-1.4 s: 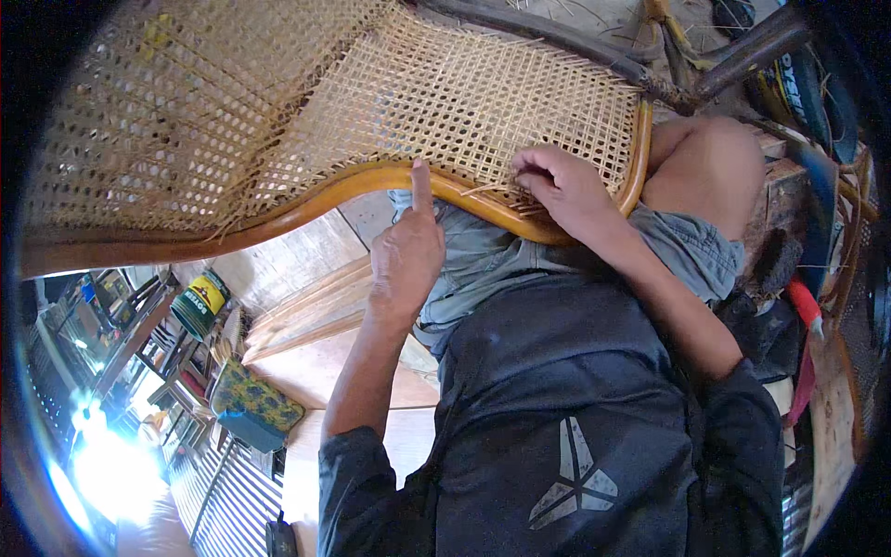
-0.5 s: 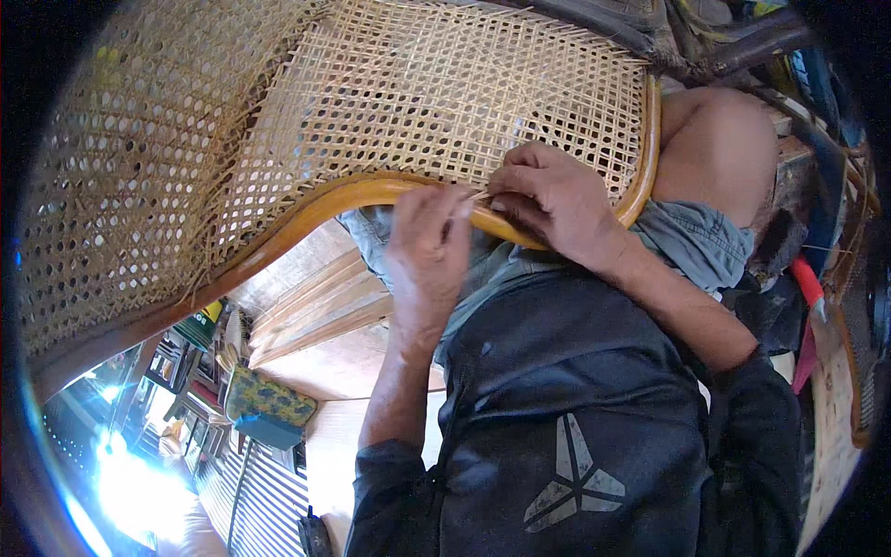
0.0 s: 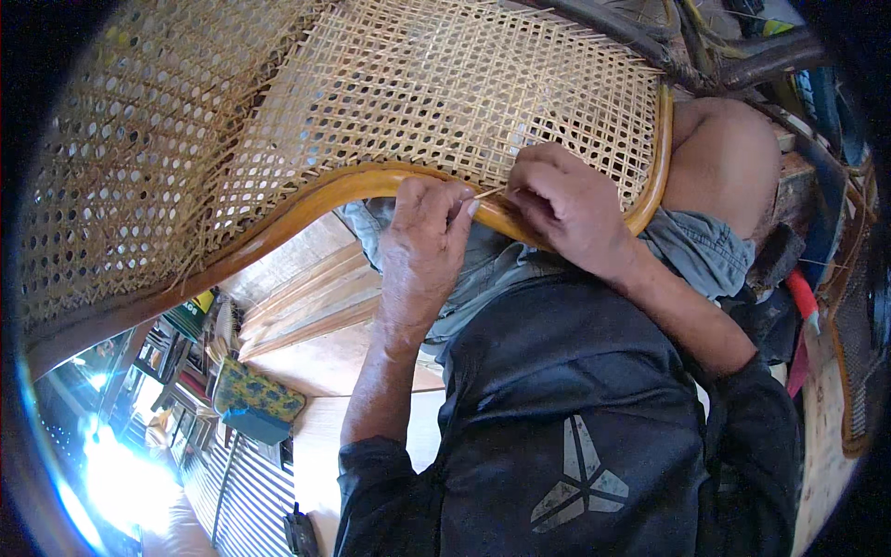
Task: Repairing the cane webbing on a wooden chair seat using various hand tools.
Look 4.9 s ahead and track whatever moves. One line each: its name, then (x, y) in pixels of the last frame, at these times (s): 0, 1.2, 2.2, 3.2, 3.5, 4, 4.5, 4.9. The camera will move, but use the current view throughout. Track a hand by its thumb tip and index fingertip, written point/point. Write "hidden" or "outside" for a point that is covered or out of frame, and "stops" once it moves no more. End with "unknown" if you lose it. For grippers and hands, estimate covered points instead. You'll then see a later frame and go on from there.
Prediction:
black-handled scissors: hidden hidden (731, 331) (614, 249) (615, 254) (601, 263) (580, 260) (575, 257)
left hand: (465, 207)/(463, 193) (456, 208)/(452, 188) (465, 204)/(457, 178) (468, 243)/(489, 207) (462, 270)/(489, 242) (488, 217)/(479, 201) (480, 214)/(470, 201) (473, 214)/(461, 198)
right hand: (517, 197)/(517, 179) (695, 173)/(702, 153) (751, 330)/(743, 312) (580, 246)/(604, 278) (580, 254)/(603, 283) (556, 261)/(609, 300) (532, 256)/(570, 266) (533, 262)/(564, 274)

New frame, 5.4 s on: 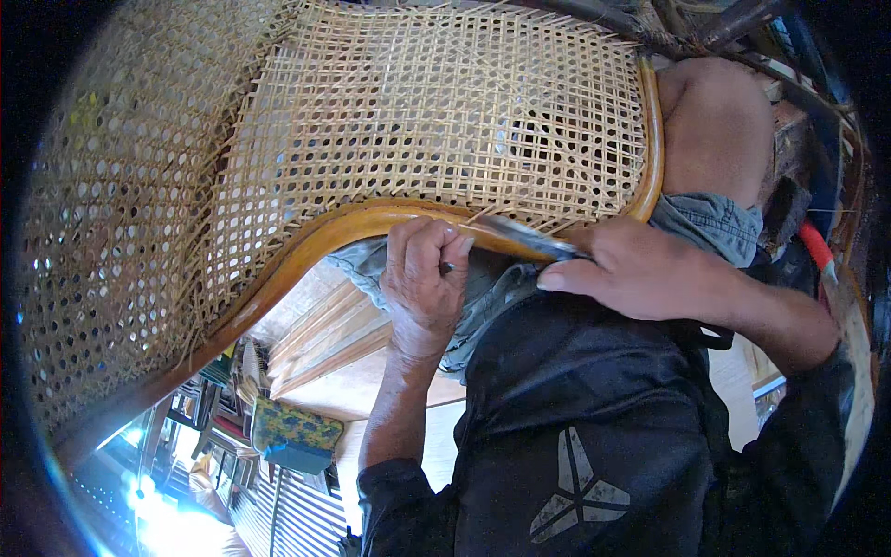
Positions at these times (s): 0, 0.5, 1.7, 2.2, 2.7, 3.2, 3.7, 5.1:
black-handled scissors: (585, 258) (727, 291) hidden hidden hidden hidden hidden hidden
pointed silver metal tool: hidden hidden (502, 226) (506, 217) (582, 195) (585, 180) (543, 212) (521, 221)
left hand: (463, 237)/(447, 228) (431, 239)/(456, 208) (458, 216)/(459, 201) (472, 206)/(475, 190) (472, 213)/(478, 197) (463, 226)/(474, 206) (462, 253)/(473, 214) (481, 212)/(485, 197)
right hand: (537, 277)/(579, 271) (754, 242)/(755, 225) (518, 240)/(525, 270) (518, 228)/(517, 257) (596, 210)/(586, 233) (598, 195)/(586, 220) (565, 218)/(570, 246) (536, 221)/(549, 240)

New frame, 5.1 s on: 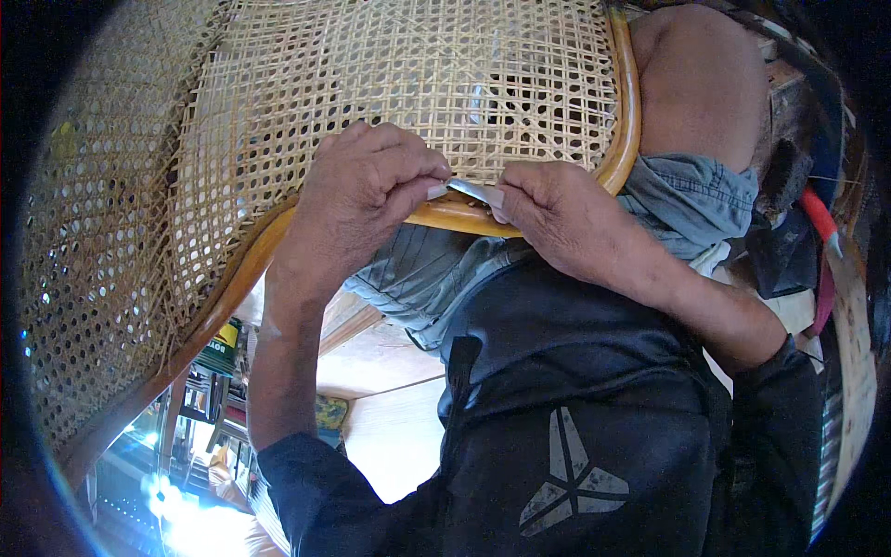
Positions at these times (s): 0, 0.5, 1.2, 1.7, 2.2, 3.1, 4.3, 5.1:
pointed silver metal tool: (476, 192) (479, 188) (476, 190) (488, 211) (460, 188) (503, 165) (473, 188) (470, 186)
left hand: (431, 187)/(434, 170) (434, 187)/(441, 167) (421, 198)/(438, 172) (412, 194)/(422, 171) (421, 190)/(430, 170) (427, 189)/(433, 171) (420, 184)/(432, 167) (429, 192)/(435, 172)
right hand: (490, 192)/(511, 211) (488, 189)/(506, 207) (499, 189)/(511, 206) (512, 209)/(519, 222) (482, 196)/(490, 208) (542, 173)/(538, 187) (492, 190)/(506, 204) (483, 184)/(508, 208)

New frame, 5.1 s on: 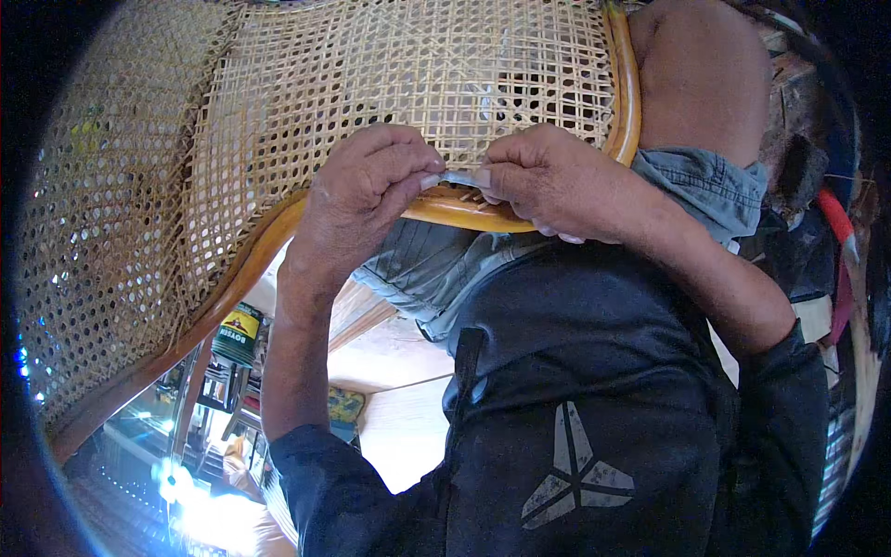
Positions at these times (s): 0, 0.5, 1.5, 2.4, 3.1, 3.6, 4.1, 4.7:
pointed silver metal tool: (466, 178) (464, 181) (668, 72) (658, 62) (655, 58) (652, 58) (650, 56) (543, 123)
left hand: (428, 185)/(433, 165) (422, 188)/(431, 163) (417, 203)/(428, 178) (427, 179)/(425, 163) (412, 194)/(407, 180) (420, 189)/(413, 182) (412, 189)/(408, 178) (409, 192)/(407, 178)
right hand: (477, 176)/(506, 200) (478, 178)/(504, 200) (690, 86)/(672, 109) (680, 76)/(661, 99) (677, 74)/(653, 92) (672, 75)/(649, 90) (672, 74)/(647, 94) (574, 131)/(575, 136)

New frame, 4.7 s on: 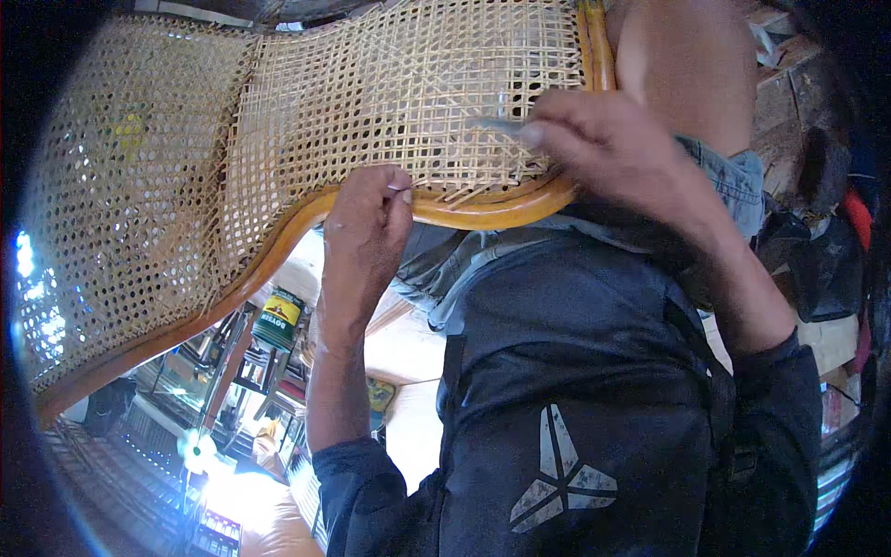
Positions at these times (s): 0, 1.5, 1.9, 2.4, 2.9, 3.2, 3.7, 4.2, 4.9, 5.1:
pointed silver metal tool: (504, 127) (820, 106) hidden hidden hidden hidden hidden hidden hidden hidden
small dark hammer: hidden hidden hidden hidden hidden (790, 237) (664, 113) (484, 174) (496, 164) (481, 153)
left hand: (402, 194)/(399, 182) (403, 217)/(405, 191) (403, 224)/(395, 184) (378, 228)/(367, 206) (391, 188)/(381, 181) (394, 184)/(384, 178) (370, 164)/(369, 160) (320, 147)/(315, 143) stops
right hand: (527, 131)/(543, 137) (815, 122)/(804, 120) (782, 170)/(782, 165) (759, 218)/(763, 215) (745, 229)/(751, 219) (803, 238)/(802, 226) (667, 193)/(673, 167) (518, 208)/(552, 187) (530, 201)/(561, 181) (516, 201)/(549, 183)

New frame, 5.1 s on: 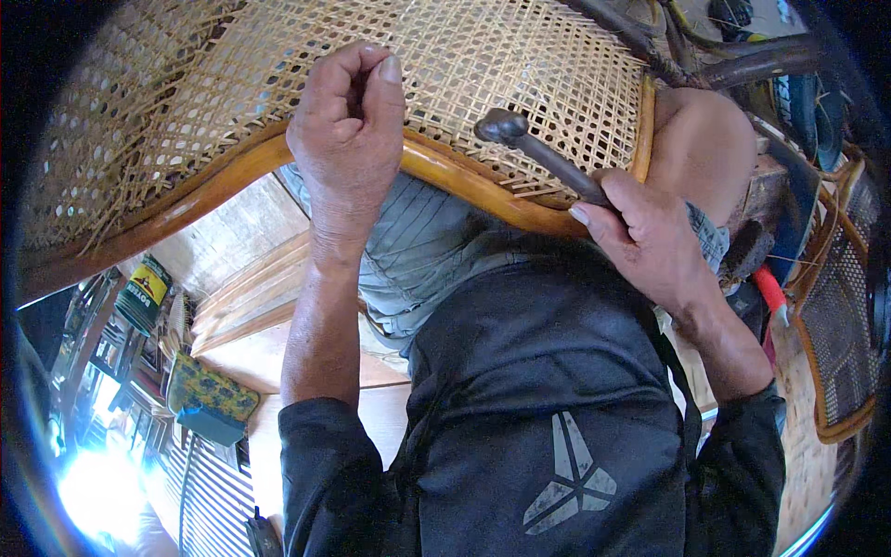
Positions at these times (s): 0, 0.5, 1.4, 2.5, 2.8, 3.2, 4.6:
small dark hammer: (554, 162) (528, 173) (526, 174) hidden hidden hidden hidden
left hand: (390, 68)/(380, 60) (383, 67)/(375, 61) (374, 70)/(376, 65) (384, 97)/(348, 70) (418, 152)/(353, 135) (481, 149)/(444, 120) (488, 149)/(469, 140)
right hand: (578, 216)/(606, 211) (564, 216)/(595, 209) (577, 226)/(605, 219) (693, 259)/(692, 258) (697, 252)/(701, 255) (805, 260)/(806, 252) unknown

